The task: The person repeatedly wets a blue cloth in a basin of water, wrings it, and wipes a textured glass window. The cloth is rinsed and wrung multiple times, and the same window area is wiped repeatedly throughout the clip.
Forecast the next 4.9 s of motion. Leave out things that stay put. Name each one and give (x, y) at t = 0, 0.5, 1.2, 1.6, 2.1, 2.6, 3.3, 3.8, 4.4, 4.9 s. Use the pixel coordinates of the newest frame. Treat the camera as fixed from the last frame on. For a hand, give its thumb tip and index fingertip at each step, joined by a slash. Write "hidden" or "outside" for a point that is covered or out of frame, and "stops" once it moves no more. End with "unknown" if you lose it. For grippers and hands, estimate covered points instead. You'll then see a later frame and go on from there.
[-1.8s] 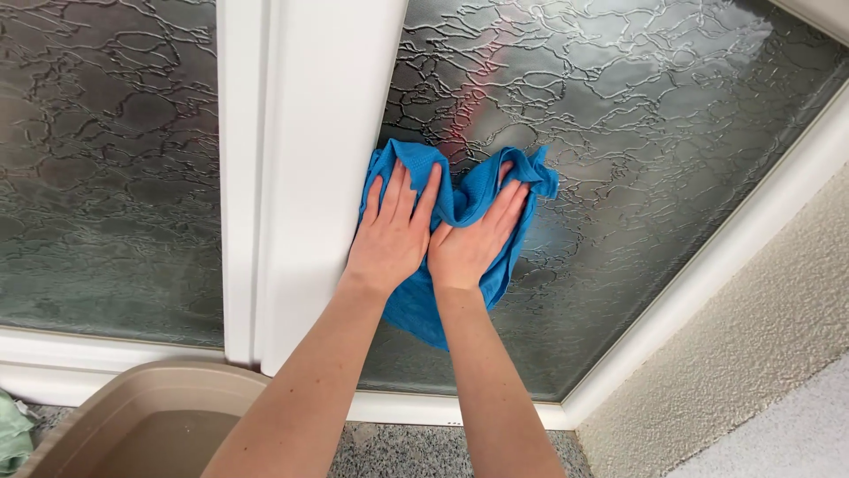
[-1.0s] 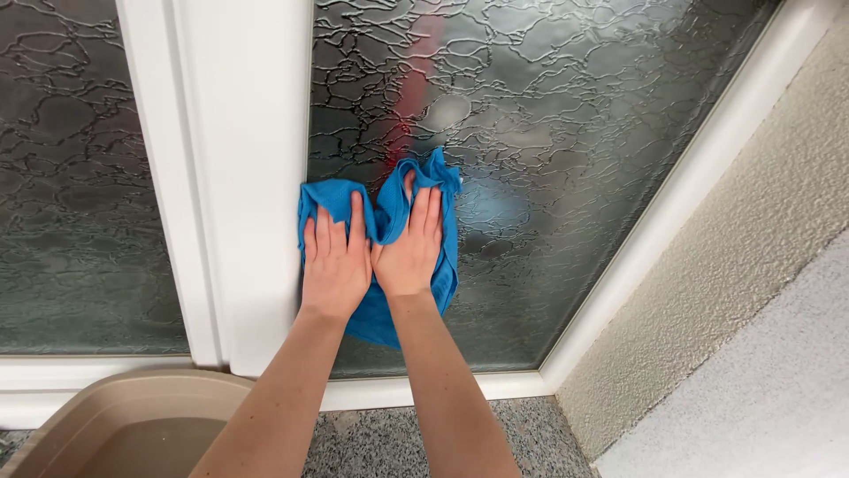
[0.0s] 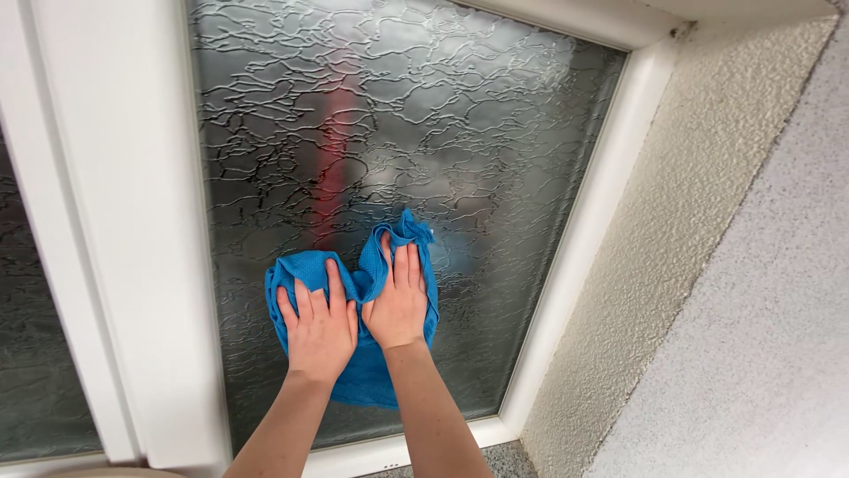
blue cloth: (358, 295) (425, 280) (499, 265) (512, 283) (494, 305) (433, 310) (325, 310) (327, 339) (364, 348) (409, 344)
left hand: (352, 301)/(335, 262) (423, 273)/(418, 233) (497, 258)/(504, 219) (512, 276)/(523, 241) (489, 296)/(507, 265) (427, 303)/(439, 267) (312, 309)/(294, 272) (311, 345)/(283, 316) (358, 354)/(331, 324) (404, 350)/(385, 318)
right hand: (368, 279)/(384, 238) (438, 254)/(462, 214) (514, 244)/(540, 217) (534, 263)/(566, 246) (508, 298)/(540, 294) (452, 293)/(499, 291) (341, 290)/(378, 266) (322, 320)/(351, 283) (366, 333)/(383, 295) (413, 328)/(438, 293)

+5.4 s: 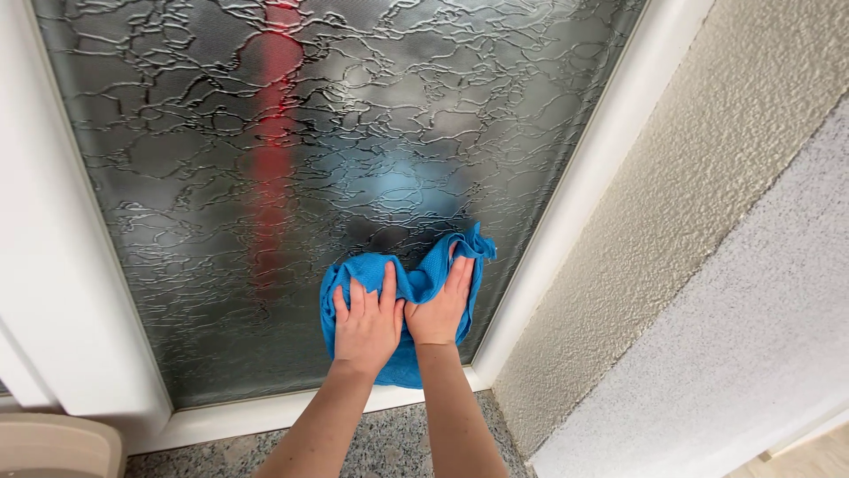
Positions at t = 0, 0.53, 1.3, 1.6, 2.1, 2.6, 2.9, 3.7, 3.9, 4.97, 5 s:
blue cloth: (405, 295) (441, 305) (409, 317) (364, 326) (298, 338) (264, 355) (255, 366) (312, 366) (340, 355) (438, 347) (439, 347)
left hand: (402, 301)/(394, 265) (435, 308)/(446, 278) (389, 316)/(410, 289) (347, 327)/(364, 297) (274, 345)/(280, 309) (228, 366)/(218, 330) (224, 384)/(203, 349) (312, 382)/(303, 345) (344, 370)/(339, 336) (426, 353)/(444, 331) (428, 356)/(446, 332)
right hand: (416, 278)/(450, 245) (455, 293)/(500, 276) (420, 307)/(464, 303) (383, 319)/(435, 313) (310, 330)/(367, 319) (256, 338)/(322, 326) (255, 363)/(296, 326) (320, 355)/(327, 321) (349, 341)/(362, 310) (455, 336)/(472, 318) (455, 336)/(474, 317)

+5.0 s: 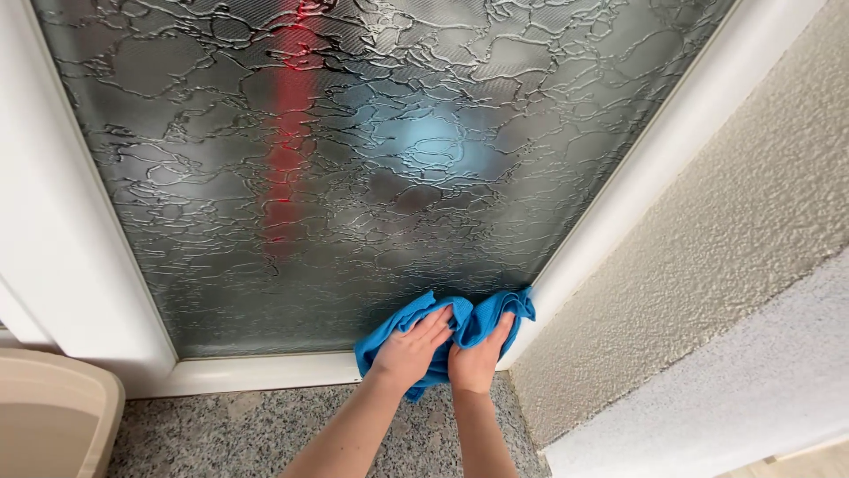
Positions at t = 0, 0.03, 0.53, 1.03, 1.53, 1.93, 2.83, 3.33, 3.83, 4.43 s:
blue cloth: (447, 335) (447, 335) (443, 339) (438, 353) (380, 368) (316, 373) (227, 394) (170, 371) outside outside
left hand: (434, 340)/(456, 319) (435, 342)/(457, 320) (426, 352)/(457, 328) (418, 371)/(444, 345) (362, 388)/(385, 360) (298, 404)/(318, 369) (211, 399)/(203, 385) (139, 365)/(130, 307) unknown
right hand: (466, 325)/(487, 308) (466, 325)/(489, 307) (459, 342)/(488, 324) (437, 357)/(448, 343) (381, 368)/(390, 344) (319, 381)/(329, 351) (238, 389)/(242, 392) (173, 298)/(189, 287) outside outside

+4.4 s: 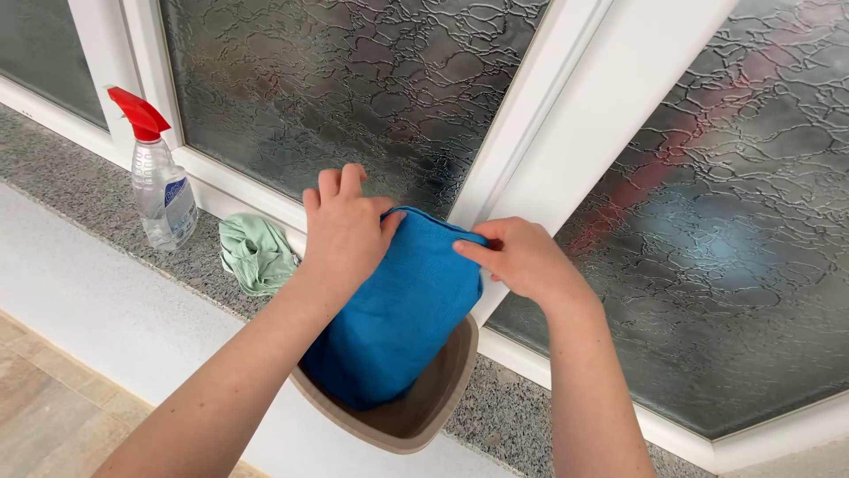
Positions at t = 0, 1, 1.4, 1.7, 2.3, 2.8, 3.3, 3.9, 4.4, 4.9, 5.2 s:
blue cloth: (395, 303) (377, 354) (374, 355) (372, 355) (377, 370) (379, 365) (372, 360) (382, 361) (396, 331) (395, 320) (405, 306)
left hand: (394, 216)/(388, 213) (373, 302)/(393, 282) (360, 392)/(377, 320) (362, 392)/(377, 321) (351, 384)/(374, 333) (372, 404)/(387, 317) (358, 390)/(376, 322) (410, 364)/(395, 290) (413, 321)/(406, 317) (400, 318)/(404, 271) (406, 307)/(421, 255)
right hand: (463, 250)/(471, 253) (409, 313)/(409, 310) (360, 378)/(379, 335) (362, 380)/(375, 340) (396, 391)/(391, 333) (414, 369)/(399, 327) (396, 346)/(398, 333) (397, 319)/(409, 309) (419, 239)/(436, 238) (472, 289)/(483, 306) (424, 323)/(471, 305)

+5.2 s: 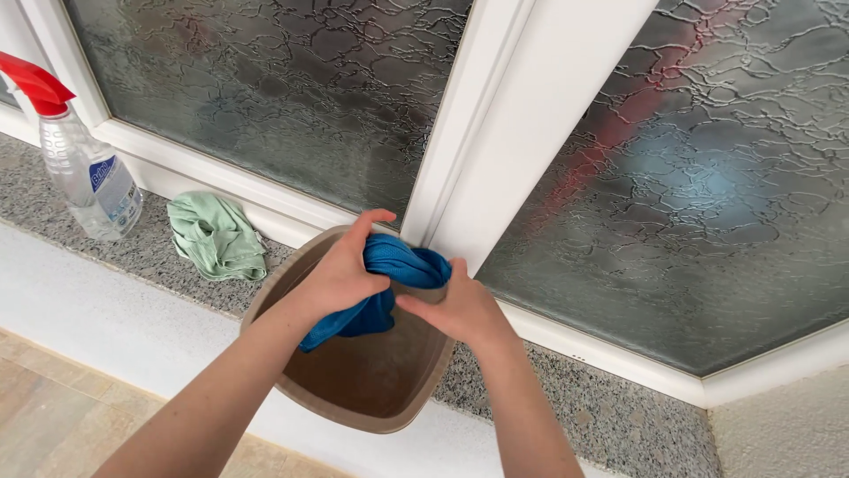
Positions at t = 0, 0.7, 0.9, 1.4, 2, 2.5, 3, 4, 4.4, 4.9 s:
blue cloth: (378, 281) (378, 288) (388, 289) (389, 296) (366, 320) (359, 311) (372, 290) (368, 306) (347, 307) (353, 301)
left hand: (379, 282)/(391, 222) (383, 262)/(395, 231) (401, 264)/(396, 220) (335, 285)/(386, 233) (330, 299)/(356, 281) (335, 327)/(340, 318) (338, 311)/(338, 284) (362, 263)/(359, 263) (365, 243)/(365, 246) (357, 225)/(359, 237)
right hand: (399, 300)/(451, 271) (380, 307)/(441, 233) (365, 317)/(391, 255) (376, 315)/(368, 293) (337, 344)/(357, 337) (374, 322)/(374, 314) (385, 309)/(387, 266) (385, 331)/(382, 312) (386, 266)/(385, 256) (390, 286)/(385, 260)

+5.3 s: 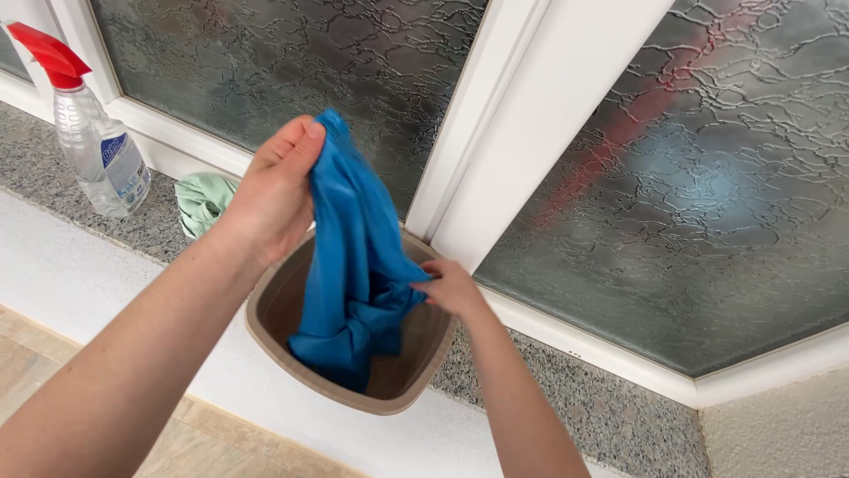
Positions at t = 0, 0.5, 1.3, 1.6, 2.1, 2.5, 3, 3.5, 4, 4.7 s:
blue cloth: (352, 266) (374, 317) (395, 204) (363, 308) (363, 318) (361, 323) (363, 326) (361, 336) (353, 334) (382, 286)
left hand: (318, 131)/(334, 152) (332, 294)/(325, 281) (326, 105)/(345, 105) (364, 253)/(377, 230) (338, 330)/(348, 293) (336, 322)/(344, 286) (353, 319)/(368, 288) (346, 354)/(364, 286) (350, 316)/(358, 293) (416, 301)/(410, 291)
right hand: (412, 286)/(413, 274) (426, 252)/(422, 246) (504, 177)/(500, 117) (393, 263)/(396, 235) (340, 346)/(371, 298) (346, 356)/(369, 302) (358, 329)/(380, 287) (371, 362)/(384, 286) (370, 343)/(382, 283) (404, 203)/(399, 203)

